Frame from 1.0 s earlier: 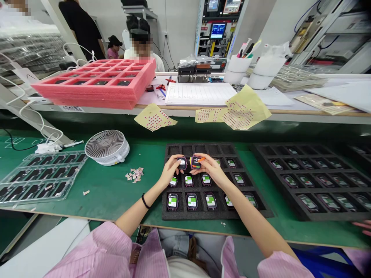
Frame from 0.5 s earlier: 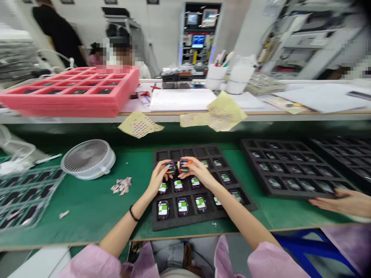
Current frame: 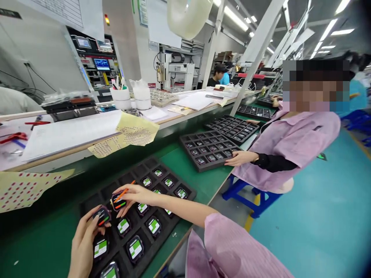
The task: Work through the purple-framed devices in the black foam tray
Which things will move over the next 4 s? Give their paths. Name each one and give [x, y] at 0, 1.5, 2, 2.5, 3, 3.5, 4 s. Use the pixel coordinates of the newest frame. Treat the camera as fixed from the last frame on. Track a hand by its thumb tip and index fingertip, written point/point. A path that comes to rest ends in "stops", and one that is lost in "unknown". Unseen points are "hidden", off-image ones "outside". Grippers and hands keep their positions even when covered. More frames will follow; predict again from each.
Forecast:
orange stick tool: [124, 192] [124, 190] [125, 189] [126, 188] [121, 198] [123, 200] [124, 199]
right hand: [116, 198]/[111, 195] [117, 196]/[115, 192] [115, 193]/[114, 191] [118, 191]/[115, 189] [119, 204]/[115, 193] [117, 212]/[113, 198] [116, 209]/[114, 201]

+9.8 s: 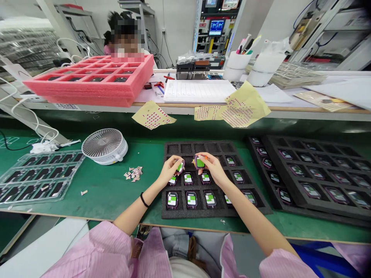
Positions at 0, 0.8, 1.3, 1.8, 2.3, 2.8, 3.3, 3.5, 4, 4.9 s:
purple-framed device: [180, 165] [182, 161] [180, 164] [183, 162] [191, 161] [188, 165] [190, 167] [190, 168] [185, 160] [185, 162]
purple-framed device: [199, 162] [198, 161] [198, 162] [196, 162] [196, 160] [193, 163] [195, 166] [195, 167] [192, 159] [190, 161]
orange stick tool: hidden [204, 158] [203, 158] [203, 158] [202, 157] [202, 158] [200, 159] [201, 160] [216, 155] [209, 160]
left hand: [184, 159]/[182, 162] [184, 162]/[184, 153] [182, 160]/[183, 159] [188, 170]/[185, 154] [187, 165]/[195, 157] [191, 170]/[196, 156] [193, 173]/[199, 159] [194, 174]/[200, 160] [188, 157]/[192, 158] [187, 159]/[190, 163]
right hand: [199, 157]/[195, 156] [198, 158]/[195, 155] [198, 158]/[194, 155] [196, 158]/[192, 155] [192, 164]/[190, 154] [196, 166]/[192, 158] [195, 170]/[191, 160] [193, 169]/[191, 161] [195, 166]/[195, 158] [195, 169]/[187, 163]

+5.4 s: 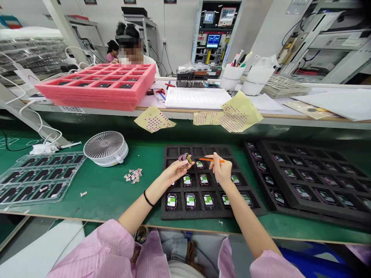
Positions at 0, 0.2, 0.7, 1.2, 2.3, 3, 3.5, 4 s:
purple-framed device: [183, 159] [183, 159] [187, 167] [187, 167] [188, 169] [188, 163] [189, 162] [188, 160]
purple-framed device: [189, 159] [188, 158] [193, 165] [193, 165] [194, 168] [196, 161] stops
orange stick tool: [212, 160] [213, 161] [222, 159] [219, 162] [218, 163] [206, 164] stops
left hand: [188, 161]/[190, 157] [191, 164]/[190, 156] [194, 173]/[193, 159] [194, 173]/[193, 159] [195, 175]/[195, 162] [194, 171]/[191, 156] [192, 169]/[190, 155] [191, 165]/[189, 154]
right hand: [216, 155]/[205, 158] [211, 153]/[207, 165] [216, 152]/[207, 161] [212, 155]/[203, 163] [208, 158]/[201, 168] [193, 167]/[203, 166] [197, 161]/[205, 165] [196, 163]/[206, 164]

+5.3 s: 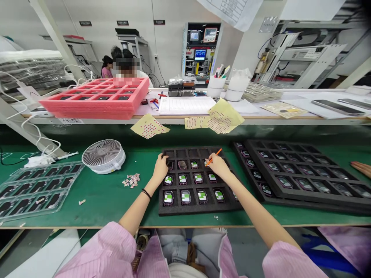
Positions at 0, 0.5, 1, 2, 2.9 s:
orange stick tool: [214, 157] [211, 158] [208, 158] [200, 157] [200, 158]
purple-framed device: [195, 164] [195, 164] [196, 164] [175, 162] [176, 163]
purple-framed device: [208, 163] [207, 162] [208, 161] [190, 156] [190, 158]
left hand: [163, 164]/[168, 157] [195, 161]/[194, 161] [196, 160]/[197, 161] [179, 162]/[177, 158] [177, 160]/[179, 158]
right hand: [206, 159]/[207, 160] [207, 158]/[206, 159] [209, 155]/[206, 157] [191, 155]/[190, 154] [191, 158]/[190, 155]

